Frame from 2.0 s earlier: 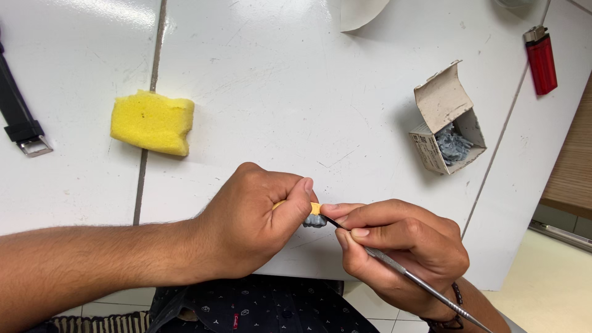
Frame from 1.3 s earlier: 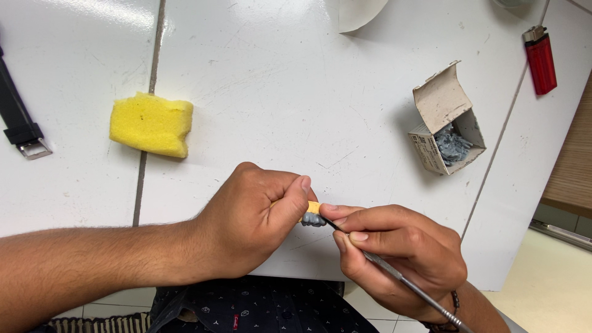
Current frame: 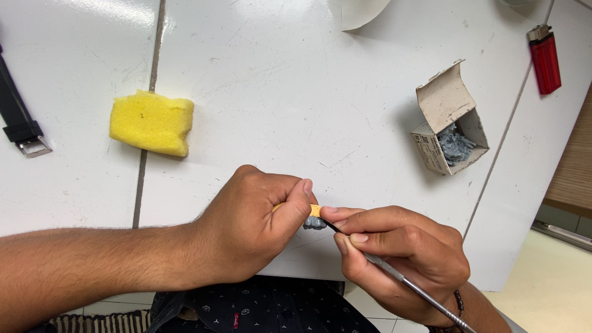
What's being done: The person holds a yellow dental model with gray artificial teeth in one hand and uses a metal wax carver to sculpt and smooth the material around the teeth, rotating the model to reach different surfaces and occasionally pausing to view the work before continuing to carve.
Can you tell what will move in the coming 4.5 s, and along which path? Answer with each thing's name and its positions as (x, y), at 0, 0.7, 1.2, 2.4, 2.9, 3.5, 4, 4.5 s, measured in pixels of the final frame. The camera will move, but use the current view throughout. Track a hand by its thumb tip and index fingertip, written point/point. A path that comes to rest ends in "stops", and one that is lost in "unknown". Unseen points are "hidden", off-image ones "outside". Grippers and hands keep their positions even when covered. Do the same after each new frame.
metal wax carver: (406, 281) (411, 278) (414, 277) (386, 285) (387, 285) (399, 285) (403, 283) (407, 283)
left hand: (309, 191)/(289, 233) (311, 191)/(293, 234) (310, 191)/(296, 233) (305, 185)/(311, 224) (308, 188)/(311, 225) (310, 192)/(305, 230) (309, 196)/(293, 231) (309, 194)/(300, 233)

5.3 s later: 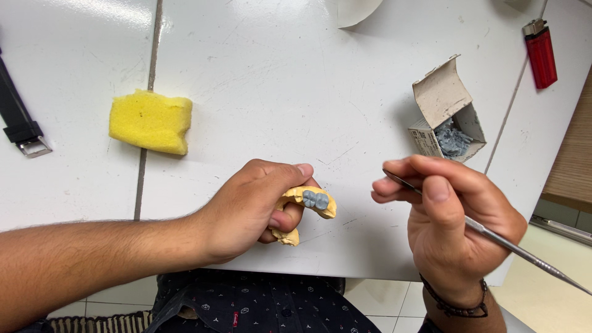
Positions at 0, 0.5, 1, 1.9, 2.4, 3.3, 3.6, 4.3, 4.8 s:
yellow dental model with gray teeth: (307, 198) (316, 205) (326, 192) (325, 210) (322, 206) (319, 200) (319, 201) (318, 203) (317, 206)
metal wax carver: (489, 234) (492, 244) (466, 243) (458, 249) (463, 252) (426, 259) (425, 261) stops
left hand: (301, 166)/(310, 212) (305, 184)/(321, 220) (321, 212)/(351, 184) (337, 254)/(351, 180) (309, 218)/(363, 195) (333, 239)/(341, 165) (333, 240)/(341, 168) (332, 241)/(339, 170) (332, 244)/(339, 173)
right hand: (436, 177)/(421, 158) (509, 210)/(394, 199) (378, 198)/(387, 182) (370, 216)/(383, 205) (377, 212)/(399, 206) (348, 212)/(371, 209) (345, 216)/(367, 211) (347, 214)/(369, 210) (344, 223)/(366, 217)

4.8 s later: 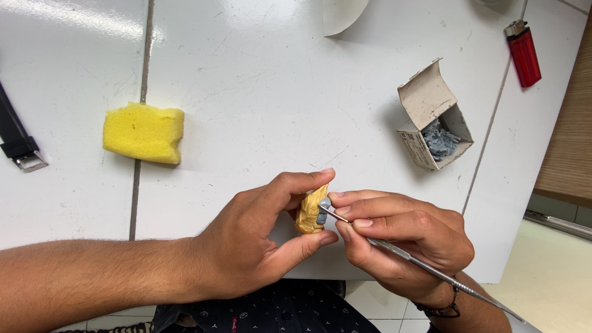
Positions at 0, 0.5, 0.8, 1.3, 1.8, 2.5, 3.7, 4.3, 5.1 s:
metal wax carver: (418, 263) (424, 261) (424, 263) (422, 268) (416, 268) (416, 273) (415, 259) (445, 220) (411, 260)
left hand: (328, 247)/(332, 177) (326, 239)/(334, 173) (326, 235)/(333, 173) (325, 237)/(332, 173) (326, 234)/(331, 172) (325, 235)/(332, 169) (322, 241)/(330, 173) (293, 211)/(345, 202) (325, 235)/(329, 174)
right hand: (340, 225)/(360, 219) (346, 219)/(365, 217) (345, 219)/(366, 219) (344, 228)/(365, 224) (340, 224)/(362, 222) (339, 226)/(364, 225) (342, 215)/(365, 215) (364, 170)/(379, 176) (337, 220)/(359, 217)

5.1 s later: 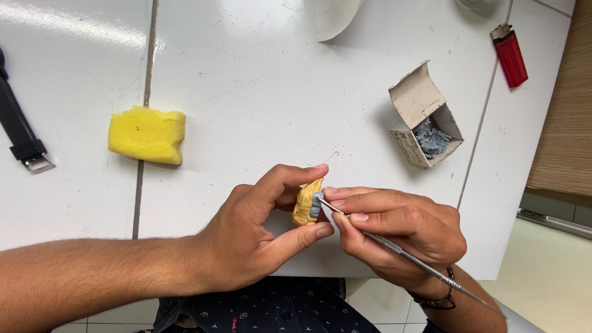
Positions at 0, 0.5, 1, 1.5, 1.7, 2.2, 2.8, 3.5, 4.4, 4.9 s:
metal wax carver: (407, 255) (409, 256) (409, 257) (410, 260) (409, 258) (410, 258) (411, 257) (417, 254) (423, 254) (417, 267)
right hand: (335, 218)/(356, 214) (334, 216)/(356, 213) (334, 213)/(356, 208) (335, 217)/(359, 211) (336, 214)/(359, 207) (337, 219)/(359, 214) (339, 214)/(360, 211) (342, 216)/(364, 216) (346, 222)/(368, 220) (342, 229)/(364, 222)

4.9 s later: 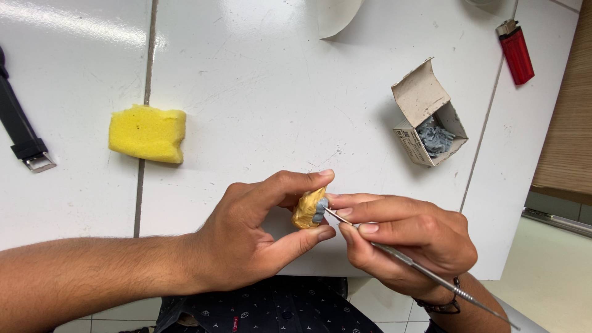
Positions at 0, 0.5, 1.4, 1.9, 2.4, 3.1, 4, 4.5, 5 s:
yellow dental model with gray teeth: (310, 208) (311, 209) (311, 210) (308, 200) (302, 207) (300, 205) (297, 215) stops
metal wax carver: (419, 267) (413, 262) (417, 261) (466, 201) (419, 250) stops
left hand: (323, 239)/(331, 176) (325, 242)/(331, 178) (325, 242)/(335, 175) (295, 203)/(342, 197) (325, 227)/(317, 209) (323, 219)/(314, 209) (326, 233)/(311, 216) stops
right hand: (343, 229)/(366, 222) (342, 218)/(366, 214) (342, 218)/(365, 215) (398, 153)/(415, 158) (348, 215)/(366, 212) (344, 213)/(365, 217) (347, 224)/(364, 226) stops

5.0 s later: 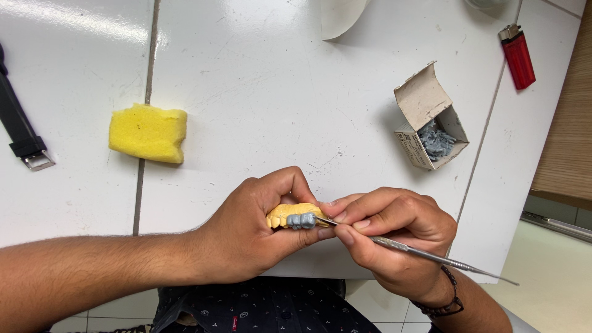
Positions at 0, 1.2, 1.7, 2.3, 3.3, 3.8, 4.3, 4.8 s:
yellow dental model with gray teeth: (295, 216) (295, 230) (296, 228) (296, 224) (296, 205) (291, 195) (293, 189) (297, 178)
metal wax carver: (415, 251) (414, 286) (416, 278) (417, 267) (457, 219) (375, 253) (394, 261) (443, 245)
left hand: (326, 236)/(309, 218) (322, 248)/(309, 230) (326, 253)/(308, 230) (326, 248)/(307, 229) (328, 229)/(307, 208) (301, 210)/(303, 180) (316, 215)/(309, 194) (316, 191)/(323, 179)
right hand: (344, 228)/(363, 231) (343, 255)/(369, 251) (340, 256)/(363, 251) (341, 246)/(362, 246) (384, 170)/(395, 164) (340, 202)/(309, 188) (362, 204)/(339, 188) (420, 193)/(383, 186)

